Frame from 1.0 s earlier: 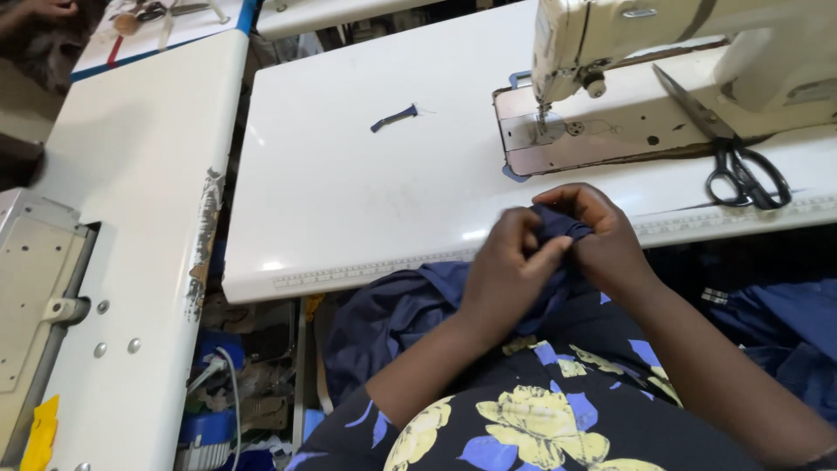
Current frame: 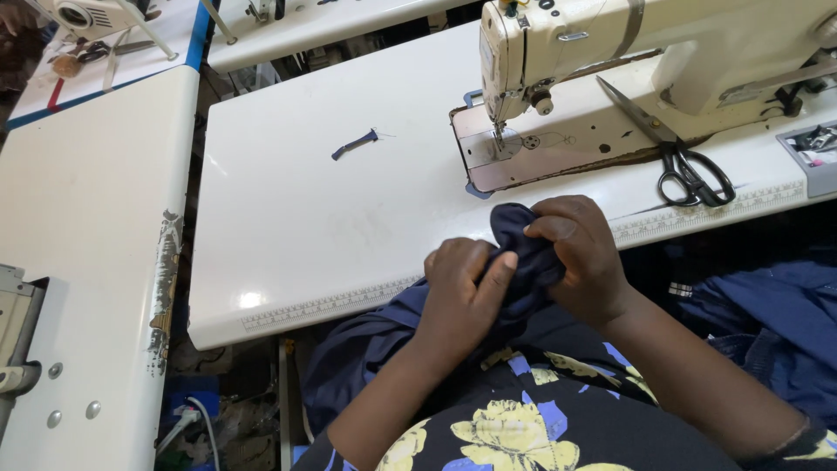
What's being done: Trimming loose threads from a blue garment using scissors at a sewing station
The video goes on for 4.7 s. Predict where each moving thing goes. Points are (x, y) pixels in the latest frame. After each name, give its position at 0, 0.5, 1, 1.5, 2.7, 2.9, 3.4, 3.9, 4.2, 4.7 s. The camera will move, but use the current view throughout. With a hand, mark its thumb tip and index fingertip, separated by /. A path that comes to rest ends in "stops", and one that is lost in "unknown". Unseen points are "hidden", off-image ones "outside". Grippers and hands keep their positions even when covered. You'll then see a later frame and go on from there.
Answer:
navy blue garment with white stripes: (438, 314) (447, 318) (459, 319) (462, 317) (454, 335) (434, 292) (437, 307) (445, 293) (422, 303) (414, 310)
left hand: (510, 257)/(486, 283) (505, 253)/(510, 239) (533, 271)/(517, 269) (522, 266)/(509, 261) (494, 257)/(514, 239) (300, 220)/(341, 197) (300, 222)/(319, 222) (311, 209)/(296, 209) (487, 253)/(510, 212) (549, 378)/(560, 376)
right hand: (521, 239)/(527, 234) (542, 260)/(535, 245) (549, 255)/(547, 252) (540, 253)/(532, 248) (531, 237)/(517, 226) (520, 255)/(505, 248) (537, 272)/(536, 272) (575, 243)/(571, 230) (523, 250)/(527, 257) (507, 252)/(517, 285)

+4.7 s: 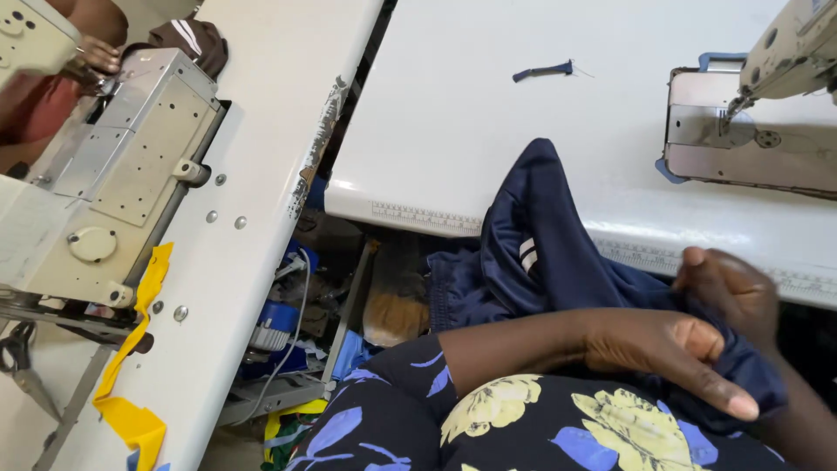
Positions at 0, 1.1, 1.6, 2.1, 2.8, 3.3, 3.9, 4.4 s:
navy blue garment with white stripes: (562, 268) (627, 304) (602, 288) (638, 304) (589, 288) (611, 287) (600, 285) (626, 292)
left hand: (744, 403)/(742, 407) (810, 346)/(787, 334) (726, 270)/(713, 302) (689, 281)/(680, 278) (749, 317)/(721, 308) (763, 315)/(791, 284) (783, 327)/(786, 308) (501, 178)/(482, 198)
right hand: (691, 253)/(678, 293) (815, 328)/(809, 336) (784, 325)/(778, 319) outside (781, 306)/(772, 295) (826, 316)/(823, 289) (826, 308)/(801, 302) outside

